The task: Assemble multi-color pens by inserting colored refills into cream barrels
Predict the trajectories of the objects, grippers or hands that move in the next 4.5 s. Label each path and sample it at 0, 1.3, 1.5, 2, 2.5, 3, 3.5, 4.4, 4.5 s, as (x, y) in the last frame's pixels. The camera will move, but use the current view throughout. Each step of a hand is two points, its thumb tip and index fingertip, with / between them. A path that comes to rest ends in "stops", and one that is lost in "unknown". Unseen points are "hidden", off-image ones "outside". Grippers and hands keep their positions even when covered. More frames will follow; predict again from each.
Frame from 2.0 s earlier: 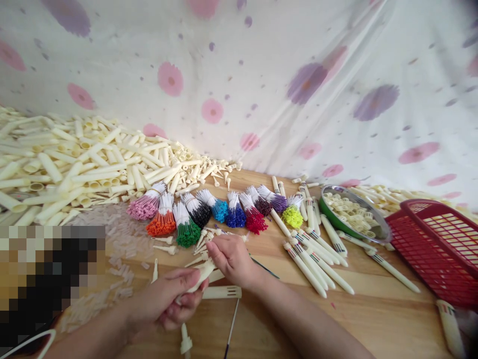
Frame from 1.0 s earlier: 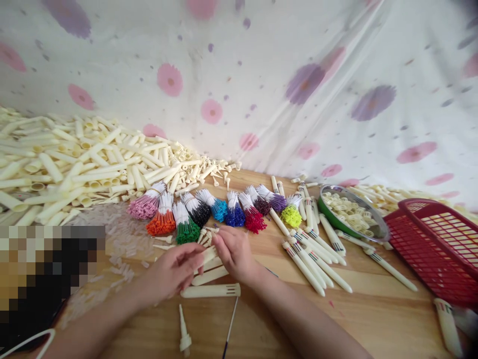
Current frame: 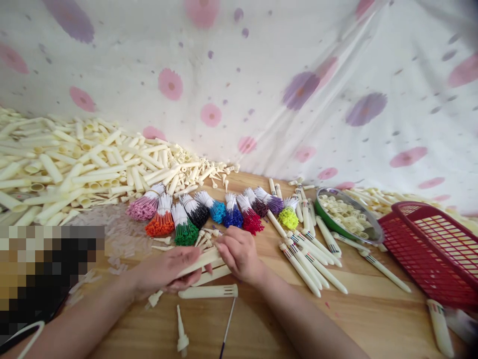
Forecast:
cream pen barrel with slotted top: (202, 261) (211, 260) (211, 261) (211, 256) (214, 273) (213, 272) (209, 260) (201, 257) (201, 257)
left hand: (208, 254)/(207, 267) (209, 261)/(203, 267) (214, 263)/(209, 274) (215, 264)/(207, 272) (221, 272)/(207, 288) (209, 272)/(204, 279) (206, 261)/(206, 250) unknown
right hand: (215, 238)/(216, 251) (217, 235)/(223, 255) (220, 244)/(220, 252) (220, 239)/(224, 256) (222, 249)/(226, 266) (221, 247)/(227, 269) (232, 223)/(238, 236) (220, 167)/(223, 163) (220, 167)/(223, 163)

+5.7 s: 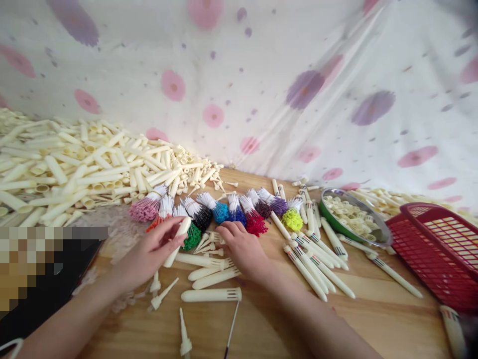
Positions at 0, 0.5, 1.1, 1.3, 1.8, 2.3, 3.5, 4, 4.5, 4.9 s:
cream pen barrel: (177, 242) (187, 270) (198, 269) (200, 275) (205, 290) (211, 286) (210, 276) (213, 285) (214, 282) (216, 294)
slotted cream pen top: hidden (248, 240) (230, 260) (229, 263) (231, 267) (231, 272) (231, 267) hidden hidden hidden
left hand: (187, 234)/(187, 220) (192, 258)/(182, 252) (197, 268)/(187, 265) (200, 274)/(198, 274) (201, 278)/(186, 308) (211, 284)/(199, 308) (209, 278)/(207, 270) (214, 291)/(207, 294) (216, 285)/(205, 293) (217, 282)/(215, 311)
right hand: (223, 244)/(215, 233) (250, 233)/(243, 242) (228, 263)/(223, 254) (228, 265)/(223, 256) (232, 270)/(225, 261) (228, 246)/(236, 271) (229, 245)/(233, 269) (224, 254)/(231, 281) (226, 254)/(231, 278) (240, 282)/(232, 283)

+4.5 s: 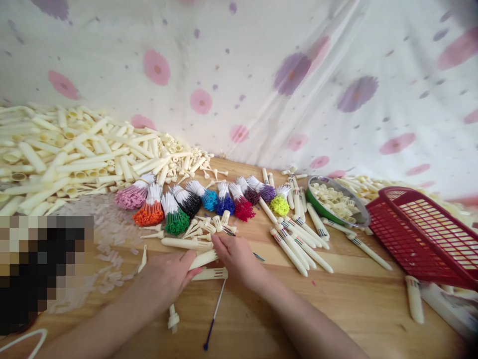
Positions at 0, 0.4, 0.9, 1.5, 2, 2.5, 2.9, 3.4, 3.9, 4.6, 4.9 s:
cream pen barrel: (199, 261) (197, 270) (197, 269) (203, 262) (204, 248) (197, 234) (192, 231) (176, 245) stops
cream pen barrel: hidden hidden hidden hidden hidden hidden hidden hidden (179, 225) (183, 239) (197, 248)
left hand: (202, 265)/(192, 274) (201, 261)/(200, 288) (203, 250)/(203, 285) (210, 261)/(200, 280) (205, 251)/(195, 261) (192, 236)/(190, 234) (195, 233)/(195, 225) (160, 158)/(155, 164) (179, 226)/(178, 221) (184, 239)/(179, 235) (192, 252)/(190, 257)
right hand: (212, 237)/(217, 259) (222, 259)/(217, 262) (219, 261)/(214, 258) (216, 244)/(216, 255) (218, 225)/(220, 245) (211, 222)/(212, 219) (206, 228)/(208, 222) (216, 240)/(215, 230) (219, 230)/(222, 224) (214, 241)/(215, 235) (216, 232)/(216, 234)

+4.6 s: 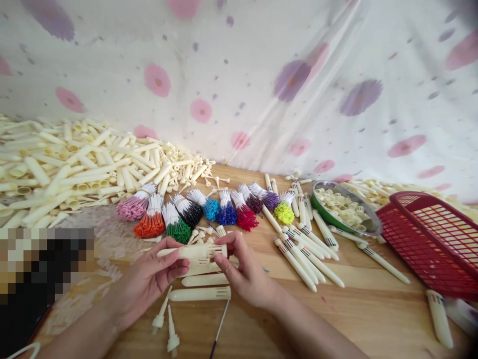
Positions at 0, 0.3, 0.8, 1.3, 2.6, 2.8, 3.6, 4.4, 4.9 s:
cream pen barrel: (183, 253) (198, 263) (202, 289) (204, 274) (200, 270) (201, 273) (201, 271) (205, 278) (204, 281)
slotted cream pen top: (217, 252) (221, 248) (219, 268) (219, 261) (219, 259) (222, 257) hidden hidden hidden
left hand: (184, 254)/(180, 249) (193, 267)/(191, 272) (201, 273)/(200, 297) (206, 278)/(208, 264) (208, 276)/(205, 277) (210, 276)/(211, 268) (205, 269)/(198, 277) (210, 274)/(200, 280) (199, 281)/(204, 278)
right hand: (216, 256)/(217, 248) (217, 246)/(218, 247) (216, 252)/(227, 267) (216, 238)/(227, 261) (220, 240)/(227, 262) (222, 240)/(229, 261) (220, 240)/(227, 261) (218, 241)/(226, 261) (215, 247)/(221, 268)

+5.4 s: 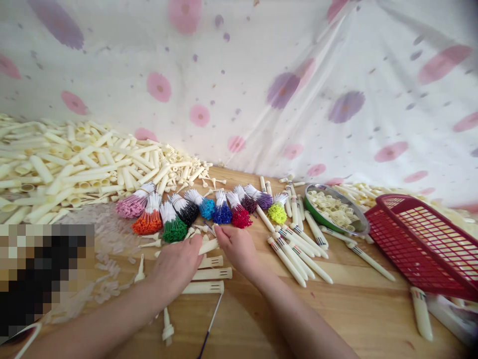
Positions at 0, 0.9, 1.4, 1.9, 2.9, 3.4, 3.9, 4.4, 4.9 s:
cream pen barrel: (205, 247) (196, 234) stops
cream pen barrel: hidden hidden hidden (183, 234) (184, 246) (183, 262) (187, 261) (199, 246) (199, 254)
slotted cream pen top: (227, 231) (225, 229) (228, 226) (223, 239) (214, 246) (217, 253) (220, 245) (220, 235) (218, 250)
left hand: (199, 250)/(198, 250) (193, 212)/(189, 208) (155, 174)/(149, 176) (191, 235)/(194, 232) (198, 244)/(187, 245) (199, 260)/(188, 259) (191, 227)/(202, 241) (205, 247)/(199, 259) (204, 259)/(200, 258)
right hand: (215, 226)/(222, 248) (222, 231)/(227, 229) (224, 229)/(224, 222) (220, 245)/(223, 236) (216, 231)/(220, 256) (211, 237)/(224, 262) (219, 247)/(217, 245) (214, 243)/(214, 236) (216, 240)/(216, 250)

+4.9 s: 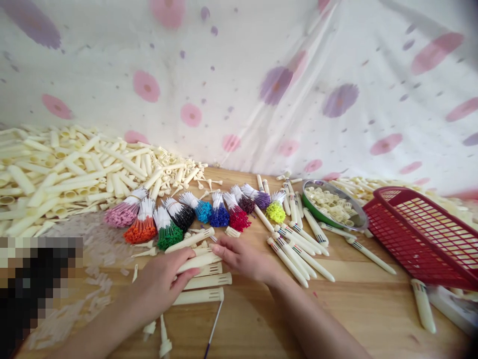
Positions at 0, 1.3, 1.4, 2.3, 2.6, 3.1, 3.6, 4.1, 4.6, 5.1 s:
cream pen barrel: (196, 262) (202, 262) (201, 271) (202, 259) (207, 264) (208, 257) (207, 252) (197, 230) (193, 230) (189, 232)
slotted cream pen top: (216, 256) (217, 255) (217, 261) (216, 251) (216, 250) (217, 248) (219, 247) (214, 224) stops
left hand: (201, 267)/(197, 266) (203, 259)/(203, 276) (204, 262)/(202, 291) (208, 264)/(206, 263) (216, 267)/(202, 282) (214, 257)/(210, 276) (208, 254)/(200, 260) (197, 231)/(190, 234) (191, 228)/(191, 220) (122, 189)/(122, 190)
right hand: (212, 246)/(214, 255) (221, 243)/(220, 255) (217, 247)/(218, 257) (216, 235)/(220, 253) (217, 240)/(225, 258) (221, 237)/(229, 253) (219, 230)/(227, 247) (234, 227)/(241, 230) (233, 238)/(237, 232) (237, 232)/(237, 234)

